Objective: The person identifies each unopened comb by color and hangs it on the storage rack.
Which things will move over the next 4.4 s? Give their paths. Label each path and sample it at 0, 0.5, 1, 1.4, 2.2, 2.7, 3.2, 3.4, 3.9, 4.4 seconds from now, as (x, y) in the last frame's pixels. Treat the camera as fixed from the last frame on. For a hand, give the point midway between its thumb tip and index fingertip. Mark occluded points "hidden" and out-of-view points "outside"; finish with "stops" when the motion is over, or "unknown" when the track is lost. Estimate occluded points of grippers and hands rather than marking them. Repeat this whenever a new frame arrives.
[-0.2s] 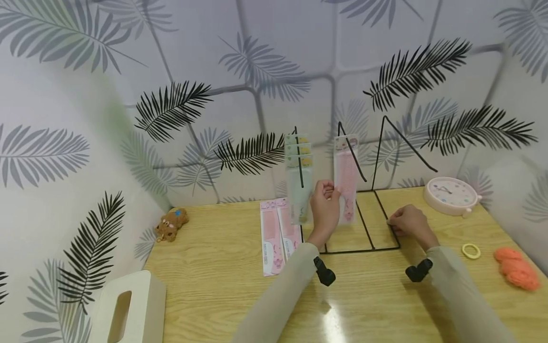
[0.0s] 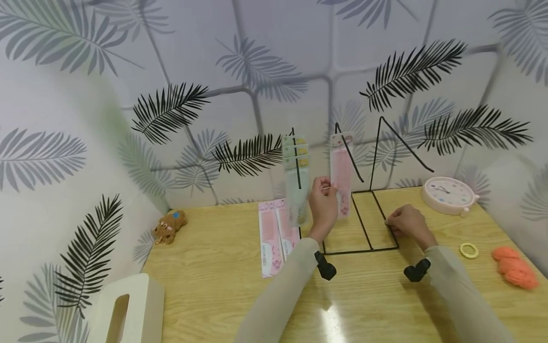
pink packaged comb: (271, 239) (271, 239) (271, 239) (271, 239) (271, 239) (271, 239) (271, 237) (268, 237) (265, 239) (260, 238)
left hand: (331, 182) (328, 180) (330, 196) (335, 210) (293, 227) (278, 233) (280, 231) (274, 231) (266, 235) (262, 237)

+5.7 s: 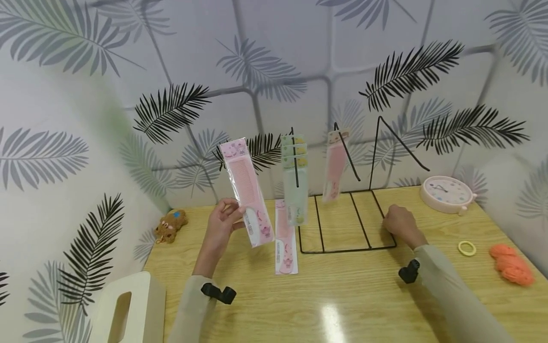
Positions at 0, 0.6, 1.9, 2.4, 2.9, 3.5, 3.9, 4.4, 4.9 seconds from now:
pink packaged comb: (247, 192) (254, 190) (339, 232) (348, 226) (350, 221) (345, 195) (339, 182) (335, 173) (337, 170)
left hand: (246, 204) (253, 210) (321, 238) (330, 234) (333, 227) (332, 204) (328, 192) (324, 192) (325, 204)

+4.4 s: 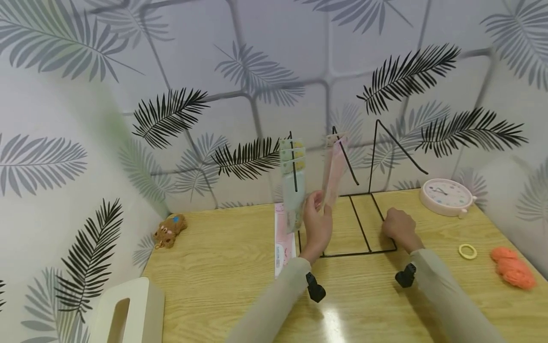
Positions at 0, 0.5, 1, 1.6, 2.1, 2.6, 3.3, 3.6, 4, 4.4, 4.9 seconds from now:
pink packaged comb: (285, 239) (285, 239) (285, 239) (285, 239) (283, 242) (279, 243) (272, 244) (263, 231) (260, 218) (263, 214) (274, 218)
left hand: (323, 196) (324, 207) (313, 220) (276, 226) (279, 233) (277, 238) (272, 236) (263, 226) (260, 218) (261, 215) (268, 215)

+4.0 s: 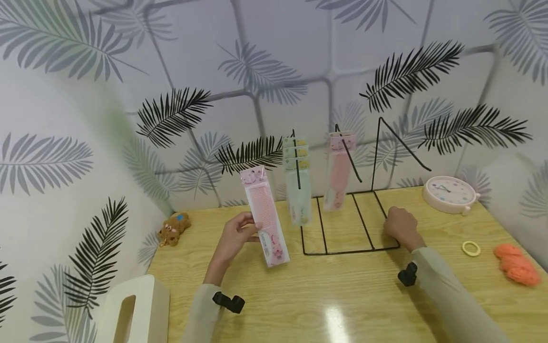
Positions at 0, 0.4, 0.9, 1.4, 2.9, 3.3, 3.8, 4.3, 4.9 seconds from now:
pink packaged comb: (265, 216) (267, 212) (278, 215) (319, 234) (355, 228) (352, 223) (344, 213) (338, 202) (333, 190)
left hand: (264, 217) (265, 213) (272, 213) (307, 233) (341, 226) (339, 220) (334, 213) (328, 199) (322, 192)

